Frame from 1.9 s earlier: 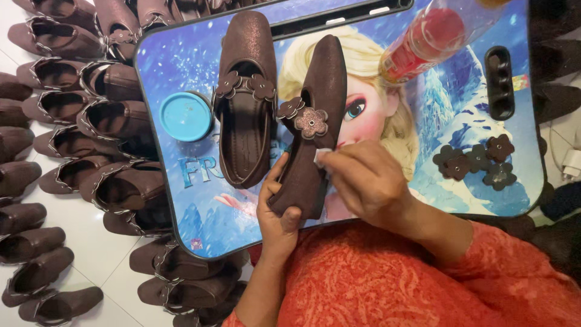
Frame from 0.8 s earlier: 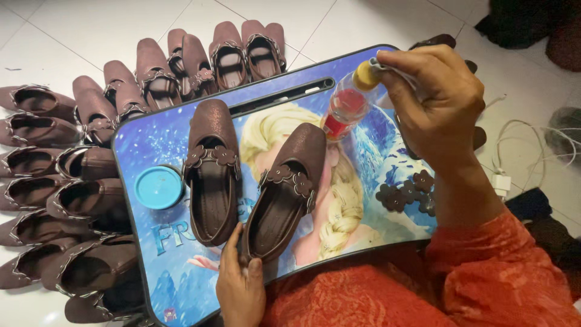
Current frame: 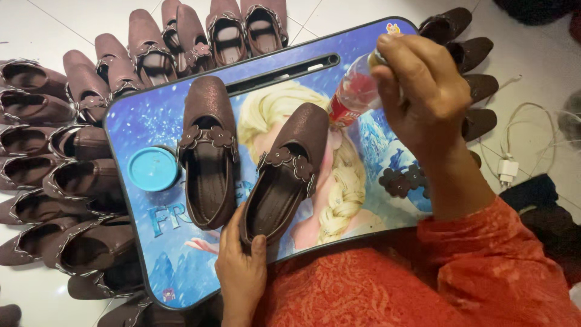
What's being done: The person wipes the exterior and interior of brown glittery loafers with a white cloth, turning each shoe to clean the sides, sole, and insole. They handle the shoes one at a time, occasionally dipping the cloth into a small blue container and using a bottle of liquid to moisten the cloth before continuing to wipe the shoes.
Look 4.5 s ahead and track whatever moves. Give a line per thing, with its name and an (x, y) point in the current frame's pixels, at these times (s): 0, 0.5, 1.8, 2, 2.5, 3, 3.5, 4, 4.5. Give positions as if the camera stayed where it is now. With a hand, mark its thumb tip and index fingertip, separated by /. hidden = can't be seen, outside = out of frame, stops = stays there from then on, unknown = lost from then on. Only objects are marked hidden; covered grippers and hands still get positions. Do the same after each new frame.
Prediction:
brown glittery loafer with flower strap: (284, 177) (289, 179) (324, 214) (323, 216) (315, 217) (314, 219) (309, 218) (311, 218) (316, 217)
white cloth: (438, 76) (470, 101) (433, 100) (444, 127) (357, 171) (370, 157) (374, 151) (370, 156) (351, 178)
plastic bottle with red label and yellow cap: (357, 91) (434, 90) (368, 87) stops
left hand: (263, 231)/(241, 205) (267, 235)/(242, 209) (319, 266)/(264, 248) (314, 270)/(265, 251) (313, 276)/(263, 256) (309, 276)/(260, 255) (303, 273)/(254, 252) (305, 269)/(258, 251) (310, 268)/(265, 254)
right hand: (373, 68)/(387, 39) (503, 58)/(485, 58) (449, 83)/(435, 80) (443, 115)/(435, 111) (362, 172)/(362, 166) (377, 161)/(374, 154) (381, 156)/(380, 147) (376, 162)/(373, 155) (358, 179)/(357, 173)

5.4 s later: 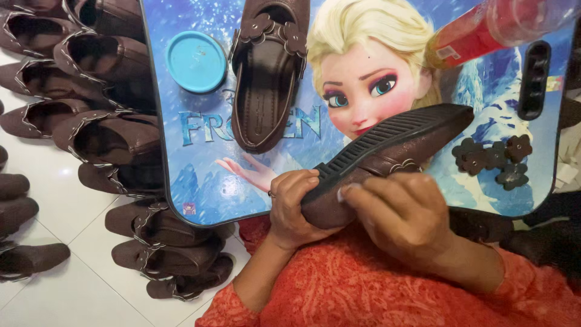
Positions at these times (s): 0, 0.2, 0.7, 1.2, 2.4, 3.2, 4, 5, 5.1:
brown glittery loafer with flower strap: (386, 156) (390, 157) (386, 161) (366, 151) (378, 115) (345, 127) (330, 130) (340, 120) (342, 114)
white cloth: (343, 193) (328, 201) (332, 206) (464, 222) hidden (439, 129) (356, 180) (361, 199) (390, 192)
left hand: (351, 214)/(313, 182) (350, 212)/(315, 184) (345, 208)/(310, 179) (327, 196)/(287, 156) (370, 140)/(329, 96) (407, 75)/(388, 31) (376, 62)/(362, 31) (352, 32)/(355, 15) (330, 19)/(340, 9)
right hand: (356, 201)/(345, 190) (347, 207)/(336, 193) (344, 218)/(333, 206) (472, 236)/(477, 235) outside (434, 135)/(430, 120) (369, 185)/(362, 177) (371, 207)/(365, 201) (393, 186)/(389, 180)

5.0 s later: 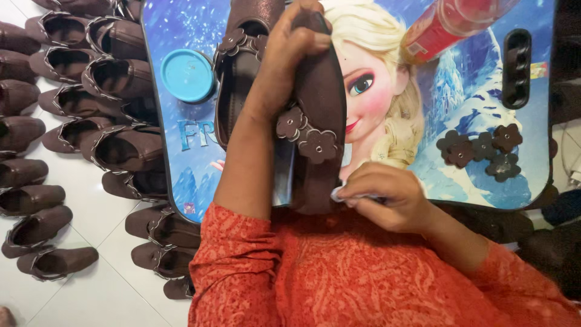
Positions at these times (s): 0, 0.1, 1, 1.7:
brown glittery loafer with flower strap: (318, 118) (317, 113) (344, 128) (356, 130)
white cloth: (343, 193) (369, 184) (378, 187) (412, 155)
left hand: (317, 37)/(322, 21) (294, 26)/(305, 17) (320, 38)/(331, 37) (302, 25)/(349, 29)
right hand: (353, 201)/(346, 195) (372, 179)/(366, 173) (384, 202)/(375, 190) (405, 157)/(409, 149)

